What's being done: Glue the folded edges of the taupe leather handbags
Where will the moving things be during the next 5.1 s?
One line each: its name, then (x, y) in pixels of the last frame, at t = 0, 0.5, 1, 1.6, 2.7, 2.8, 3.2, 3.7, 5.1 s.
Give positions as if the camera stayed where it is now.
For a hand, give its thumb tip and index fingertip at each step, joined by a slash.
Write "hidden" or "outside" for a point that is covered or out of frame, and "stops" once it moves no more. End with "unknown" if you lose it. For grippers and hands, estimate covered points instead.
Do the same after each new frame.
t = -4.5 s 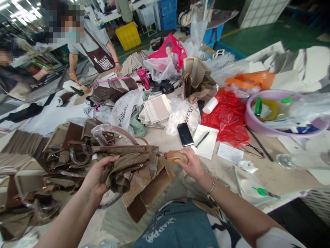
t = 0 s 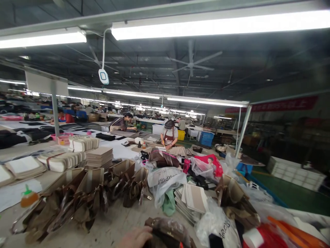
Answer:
taupe leather handbag with plastic-wrapped handles: hidden hidden outside (165, 231) (163, 240) (163, 240) (166, 240) (161, 243) (160, 243)

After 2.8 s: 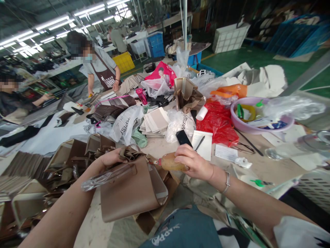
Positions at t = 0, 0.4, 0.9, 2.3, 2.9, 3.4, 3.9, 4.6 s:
amber glue bottle with red cap: (172, 162) (176, 169) (175, 166) (179, 175) (181, 176) (181, 171) (181, 173) (183, 181)
left hand: (129, 162)/(133, 156) (130, 162)/(135, 156) (131, 164)/(135, 157) (135, 163)/(138, 158) stops
right hand: (181, 164)/(174, 164) (184, 173)/(177, 171) (183, 169)/(176, 168) (181, 180)/(182, 173) (183, 181)/(183, 174) (183, 175)/(183, 168) (182, 176)/(183, 170) (185, 183)/(185, 176)

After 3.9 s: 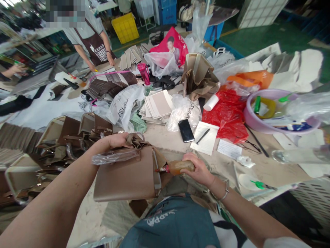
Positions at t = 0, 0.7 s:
amber glue bottle with red cap: (180, 167) (181, 175)
right hand: (181, 170)/(183, 164) (183, 177)/(183, 170)

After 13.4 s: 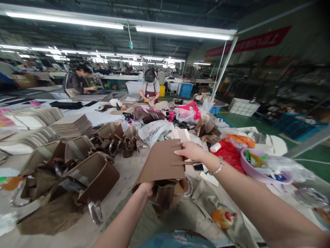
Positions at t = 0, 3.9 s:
taupe leather handbag with plastic-wrapped handles: (162, 165) (167, 171)
left hand: (162, 169)/(164, 169) (166, 185)/(164, 178)
right hand: (175, 153)/(178, 154) (186, 182)/(183, 173)

